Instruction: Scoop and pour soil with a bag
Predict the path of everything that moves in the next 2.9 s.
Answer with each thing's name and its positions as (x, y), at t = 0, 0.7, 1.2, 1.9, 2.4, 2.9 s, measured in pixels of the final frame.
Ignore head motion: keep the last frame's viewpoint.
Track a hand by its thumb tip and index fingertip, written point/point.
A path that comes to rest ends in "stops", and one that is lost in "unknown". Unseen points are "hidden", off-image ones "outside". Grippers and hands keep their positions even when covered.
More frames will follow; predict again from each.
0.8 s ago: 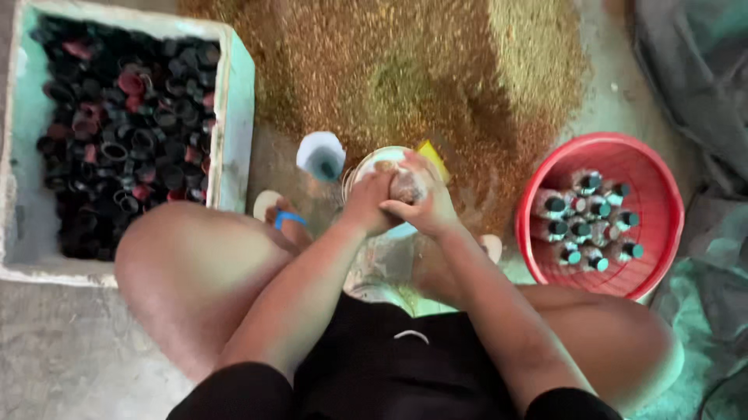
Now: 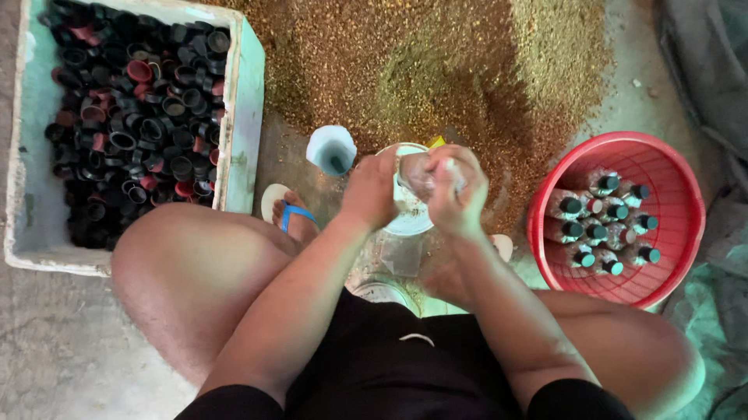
clear plastic bag of soil: (423, 176) (415, 181) (417, 184) (421, 175) (422, 177) (434, 156)
left hand: (399, 197)/(396, 149) (416, 210)/(411, 166) (418, 153)/(423, 155) (420, 141)/(417, 156) (419, 143)/(418, 153) (431, 166)/(440, 129)
right hand: (448, 157)/(427, 170) (393, 191)/(418, 147) (416, 155)/(417, 163) (422, 144)/(423, 150) (427, 143)/(427, 151) (420, 172)/(421, 138)

